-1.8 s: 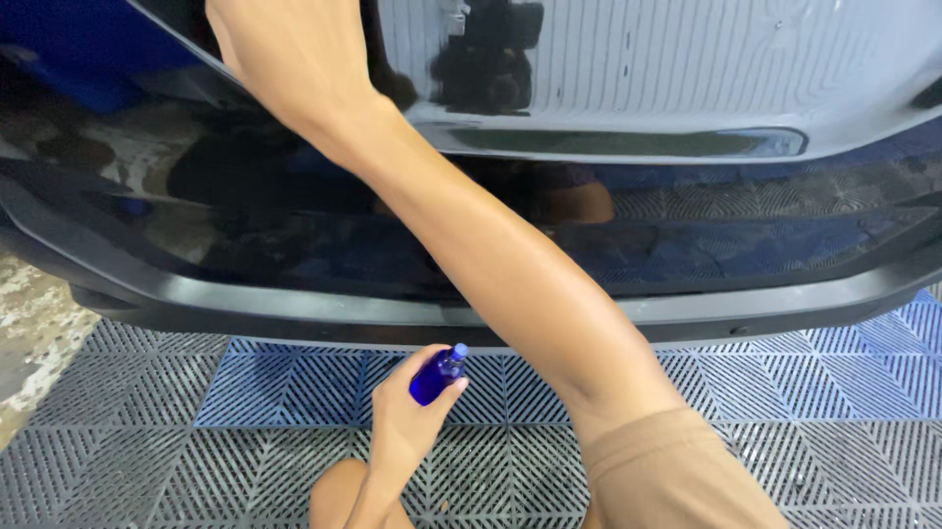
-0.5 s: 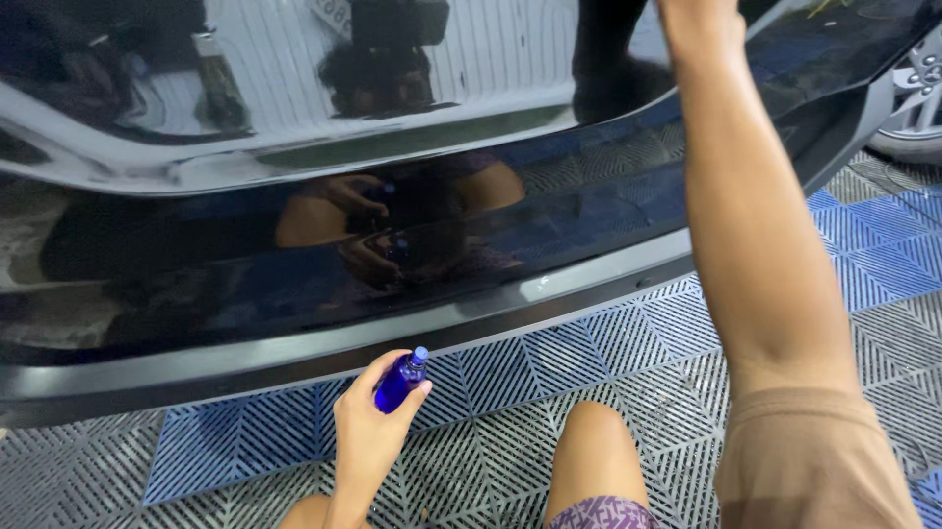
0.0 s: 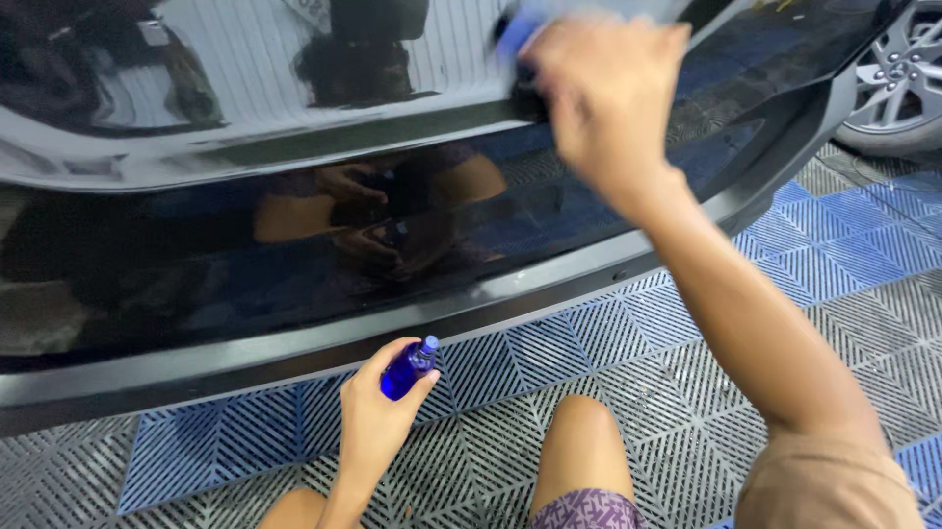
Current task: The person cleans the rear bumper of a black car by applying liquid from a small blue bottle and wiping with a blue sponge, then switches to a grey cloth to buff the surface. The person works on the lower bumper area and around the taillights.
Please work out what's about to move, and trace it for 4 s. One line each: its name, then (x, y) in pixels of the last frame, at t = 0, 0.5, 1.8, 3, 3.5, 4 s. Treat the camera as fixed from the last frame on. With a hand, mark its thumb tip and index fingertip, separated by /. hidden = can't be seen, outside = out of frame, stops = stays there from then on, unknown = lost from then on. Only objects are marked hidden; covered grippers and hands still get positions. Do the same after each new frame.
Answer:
small blue bottle: (408, 369) (413, 368) (361, 404) (305, 448) (313, 444) (275, 461)
blue applicator sponge: (521, 35) (690, 30) (151, 192) (142, 299) (559, 216) (161, 348)
left hand: (433, 372)/(411, 342) (440, 371)/(417, 341) (389, 403)/(362, 375) (335, 443)/(308, 412) (341, 443)/(317, 413) (306, 456)/(281, 426)
right hand: (584, 76)/(562, 54) (654, 72)/(649, 58) (200, 227)/(165, 206) (192, 314)/(156, 301) (532, 227)/(548, 214) (218, 358)/(170, 346)

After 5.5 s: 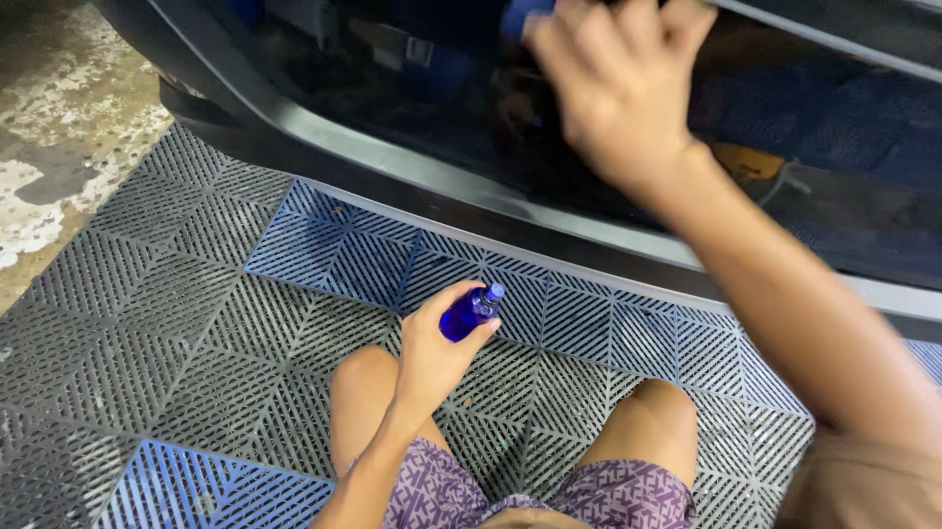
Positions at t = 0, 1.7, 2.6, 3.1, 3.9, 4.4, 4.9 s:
small blue bottle: (469, 312) (560, 324) (643, 322) outside hidden hidden hidden
blue applicator sponge: (525, 18) outside outside outside hidden hidden hidden
left hand: (494, 321)/(477, 286) (584, 339)/(574, 303) (667, 344)/(659, 305) outside unknown
right hand: (569, 85)/(543, 52) outside outside outside unknown

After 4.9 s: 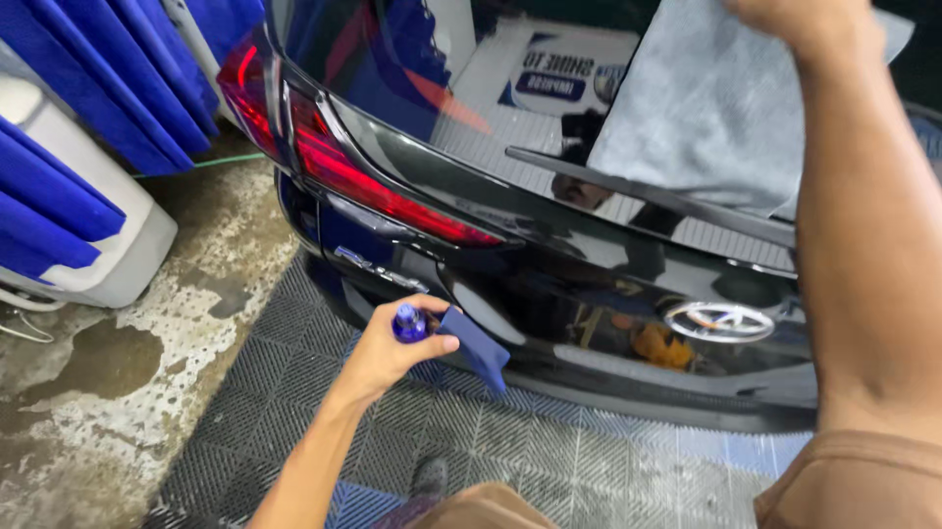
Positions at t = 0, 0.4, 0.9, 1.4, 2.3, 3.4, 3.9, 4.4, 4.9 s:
small blue bottle: (411, 325) (386, 265) (561, 248) (674, 280) (636, 412) (561, 323) (578, 296) (597, 302) (692, 345)
blue applicator sponge: (475, 348) (468, 305) (625, 342) (793, 345) (668, 467) (602, 364) (613, 389) (610, 398) (732, 416)
grey microfiber cloth: (714, 106) (695, 66) (622, 322) (726, 364) (811, 505) (735, 384) (684, 449) (619, 458) (928, 485)
left hand: (456, 345)/(455, 317) (438, 303)/(453, 248) (609, 313)/(626, 267) (745, 300)/(750, 283) (649, 473)/(694, 444) (581, 380)/(618, 340) (604, 369)/(622, 339) (606, 362)/(626, 341) (722, 398)/(735, 377)
right hand: (782, 1)/(784, 7) (846, 34)/(847, 24) (670, 230)/(665, 198) (665, 385)/(767, 371) (880, 481)/(850, 429) (844, 425)/(851, 412) outside/(710, 429) (701, 494)/(640, 427) outside

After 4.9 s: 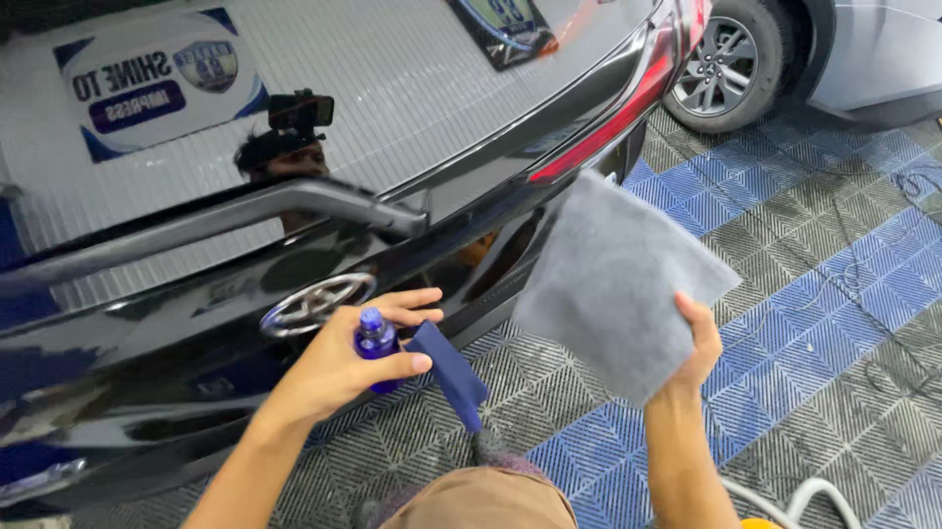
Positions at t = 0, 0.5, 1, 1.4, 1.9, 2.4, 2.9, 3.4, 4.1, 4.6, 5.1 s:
small blue bottle: (375, 342) (434, 329) (417, 336) (402, 346) (402, 350) (375, 358) (333, 367) (292, 385) (322, 378) (356, 372) (398, 348)
blue applicator sponge: (449, 373) (499, 348) (482, 356) (469, 366) (467, 372) (442, 379) (405, 385) (370, 399) (395, 398) (425, 395) (461, 358)
grey microfiber cloth: (621, 287) (565, 132) (638, 91) (579, 123) (514, 182) (479, 191) (420, 270) (394, 286) (489, 247) (518, 244) (499, 262)
left hand: (426, 370)/(435, 333) (480, 340)/(479, 310) (467, 353)/(464, 320) (452, 364)/(451, 330) (448, 369)/(449, 335) (423, 376)/(423, 343) (382, 388)/(384, 352) (344, 402)/(344, 364) (371, 403)/(377, 364) (402, 394)/(410, 354) (445, 363)/(444, 328)
right hand: (680, 305)/(650, 269) (511, 187)/(547, 122) (611, 76)/(644, 36) (555, 140)/(576, 82) (463, 253)/(475, 187) (438, 244)/(432, 175) (398, 298)/(421, 247) (342, 342)/(377, 278) (461, 264)/(466, 252) (519, 235)/(517, 224) (467, 283)/(463, 270)

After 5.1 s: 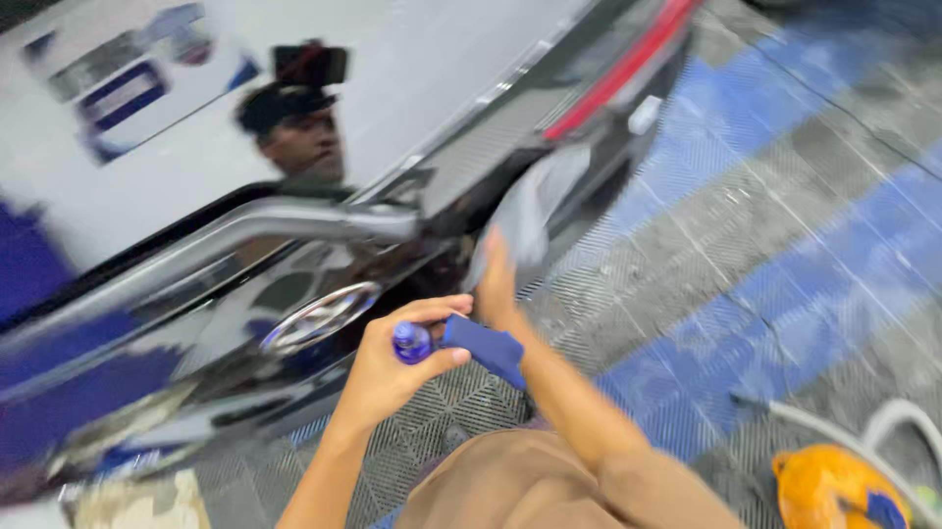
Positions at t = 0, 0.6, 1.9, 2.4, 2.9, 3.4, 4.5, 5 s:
small blue bottle: (412, 342) (292, 417) (330, 388) (339, 386) (349, 385) (349, 387) (333, 454) (302, 444)
blue applicator sponge: (484, 350) (374, 404) (405, 389) (415, 384) (422, 384) (420, 384) (362, 509) (364, 474)
grey microfiber cloth: (530, 213) (418, 282) (590, 157) (536, 174) (561, 107) (657, 12) (419, 495) (454, 417)
left hand: (467, 356)/(463, 316) (351, 424)/(346, 381) (383, 398)/(383, 357) (393, 394)/(394, 350) (400, 394)/(399, 353) (397, 389)/(397, 345) (346, 514)/(373, 455) (340, 481)/(355, 435)
right hand: (495, 240)/(491, 224) (393, 297)/(417, 249) (606, 128)/(598, 114) (483, 212)/(507, 182) (518, 129)/(551, 59) (626, 46)/outside (471, 514)/(426, 453) (494, 405)/(482, 395)

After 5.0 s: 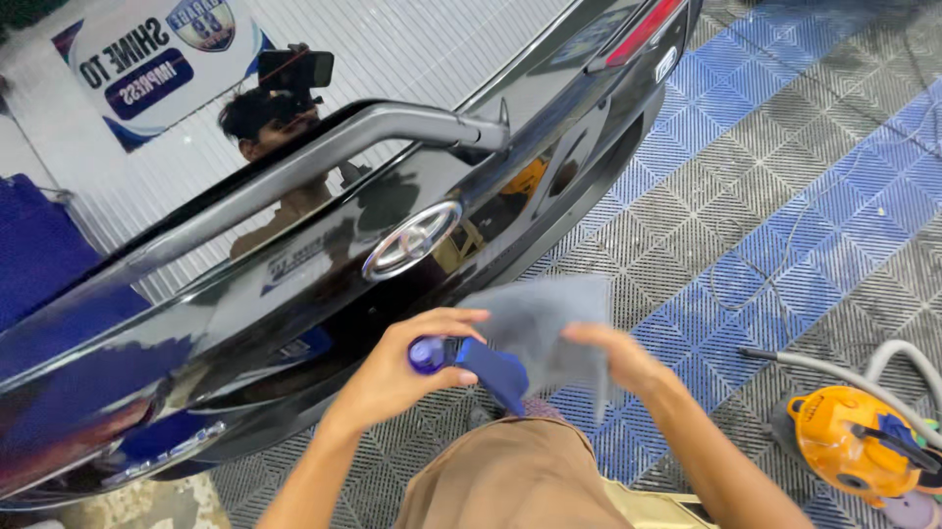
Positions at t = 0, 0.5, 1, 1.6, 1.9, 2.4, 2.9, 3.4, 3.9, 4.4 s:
small blue bottle: (428, 354) (397, 390) (386, 382) (367, 382) (376, 373) (423, 323) (445, 312) (448, 318) (413, 349) (287, 454)
blue applicator sponge: (495, 373) (460, 386) (446, 384) (426, 385) (440, 377) (485, 325) (504, 313) (506, 319) (470, 347) (345, 440)
grey microfiber cloth: (548, 331) (607, 121) (543, 203) (485, 267) (546, 198) (640, 99) (561, 178) (540, 183) (498, 185) (386, 216)
left hand: (472, 383)/(478, 340) (444, 401)/(441, 371) (432, 391)/(431, 362) (412, 395)/(412, 368) (423, 388)/(424, 358) (469, 337)/(467, 307) (490, 323)/(485, 294) (491, 333)/(486, 303) (459, 360)/(453, 331) (334, 457)/(323, 423)
right hand: (571, 325)/(551, 325) (573, 129)/(571, 114) (528, 214)/(536, 180) (485, 270)/(482, 250) (526, 215)/(527, 198) (651, 86)/(632, 78) (572, 169)/(571, 154) (546, 189)/(544, 168) (471, 243)/(476, 177) (310, 293)/(318, 206)

